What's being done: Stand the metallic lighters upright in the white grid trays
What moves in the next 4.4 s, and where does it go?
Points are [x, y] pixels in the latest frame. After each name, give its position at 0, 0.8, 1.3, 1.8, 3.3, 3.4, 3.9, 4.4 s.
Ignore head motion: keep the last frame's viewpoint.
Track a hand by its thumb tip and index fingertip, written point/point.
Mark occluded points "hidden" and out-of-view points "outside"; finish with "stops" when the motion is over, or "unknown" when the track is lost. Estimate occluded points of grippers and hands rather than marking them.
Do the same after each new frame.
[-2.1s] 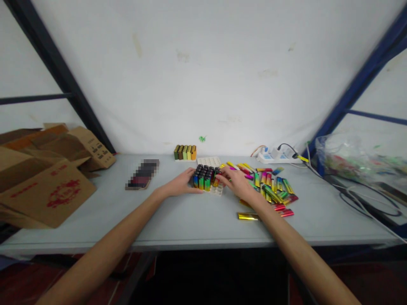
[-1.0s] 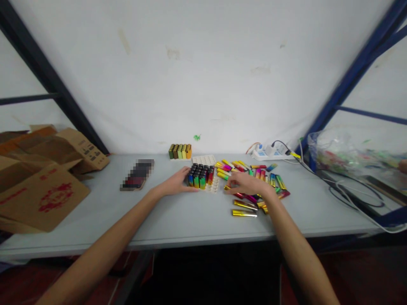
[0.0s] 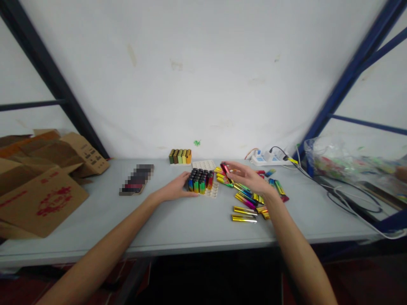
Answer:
red and gold metallic lighter: [226, 170] [231, 174] [221, 177] [209, 188] stops
magenta and gold metallic lighter: hidden hidden hidden hidden [228, 170] [228, 170] [230, 173] [235, 164]
right hand: [227, 176]/[222, 166] [228, 163]/[231, 176] [218, 169]/[216, 178] [208, 183]/[217, 187] [229, 171]/[226, 167] [227, 172]/[226, 171] [228, 172]/[227, 172] [233, 155]/[233, 158]

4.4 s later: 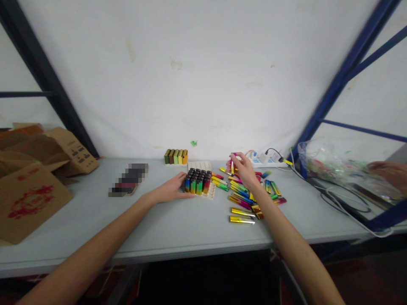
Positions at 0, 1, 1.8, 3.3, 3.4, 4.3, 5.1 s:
magenta and gold metallic lighter: [233, 164] [224, 175] [215, 184] [205, 188] stops
red and gold metallic lighter: hidden hidden hidden [238, 171] [237, 172] [220, 181] [221, 180]
right hand: [231, 155]/[231, 158] [217, 173]/[224, 180] [210, 180]/[220, 188] [236, 173]/[238, 174] unknown

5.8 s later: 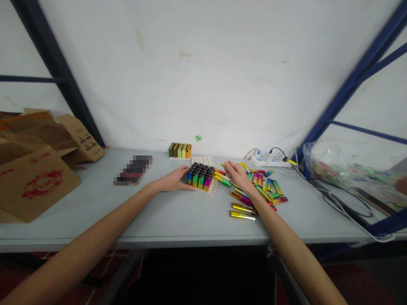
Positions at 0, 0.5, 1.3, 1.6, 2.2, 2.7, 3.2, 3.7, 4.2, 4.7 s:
red and gold metallic lighter: [228, 169] [230, 169] [225, 173] [219, 171] [216, 176] stops
green and gold metallic lighter: [225, 182] [225, 182] hidden hidden hidden [223, 182] [227, 166] [230, 164] [233, 167] [231, 169]
right hand: [224, 162]/[228, 173] [223, 166]/[231, 177] [218, 172]/[224, 180] [216, 169]/[220, 177] [214, 174]/[220, 181] [223, 185]/[228, 184] [227, 167]/[231, 166] [230, 162]/[232, 162] [224, 162]/[231, 176] [224, 166]/[229, 177]

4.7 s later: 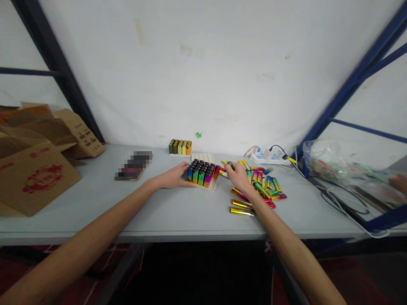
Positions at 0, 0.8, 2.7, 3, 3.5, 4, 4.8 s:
green and gold metallic lighter: [231, 166] [218, 174] stops
red and gold metallic lighter: hidden hidden [257, 169] [263, 156] [257, 157] [247, 161] [231, 169]
right hand: [224, 162]/[229, 173] [217, 170]/[221, 174] [260, 170]/[260, 173] [264, 155]/[262, 154] [257, 156]/[255, 156] unknown

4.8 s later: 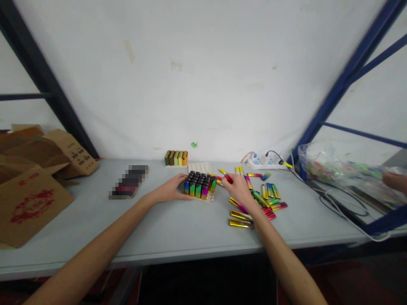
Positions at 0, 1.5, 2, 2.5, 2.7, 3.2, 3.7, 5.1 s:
red and gold metallic lighter: [228, 179] [215, 186] stops
green and gold metallic lighter: hidden hidden hidden hidden [245, 180] [248, 181] [239, 170] [218, 182]
right hand: [222, 179]/[229, 187] [213, 182]/[218, 186] [209, 191]/[218, 194] [239, 178]/[239, 176] [238, 180]/[237, 177] [241, 184]/[246, 184] [236, 173]/[239, 168] [216, 177]/[217, 181]

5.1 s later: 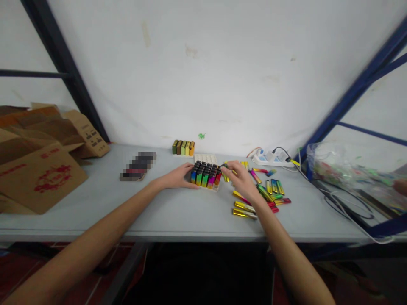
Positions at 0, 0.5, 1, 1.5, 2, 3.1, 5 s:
green and gold metallic lighter: [225, 173] [219, 179] stops
silver and gold metallic lighter: hidden hidden hidden hidden [248, 169] [240, 162] [233, 171]
right hand: [224, 167]/[224, 171] [219, 173]/[225, 180] [217, 178]/[222, 182] [214, 180]/[219, 182] [248, 169]/[247, 172] [244, 159]/[248, 162] [232, 159]/[229, 175]

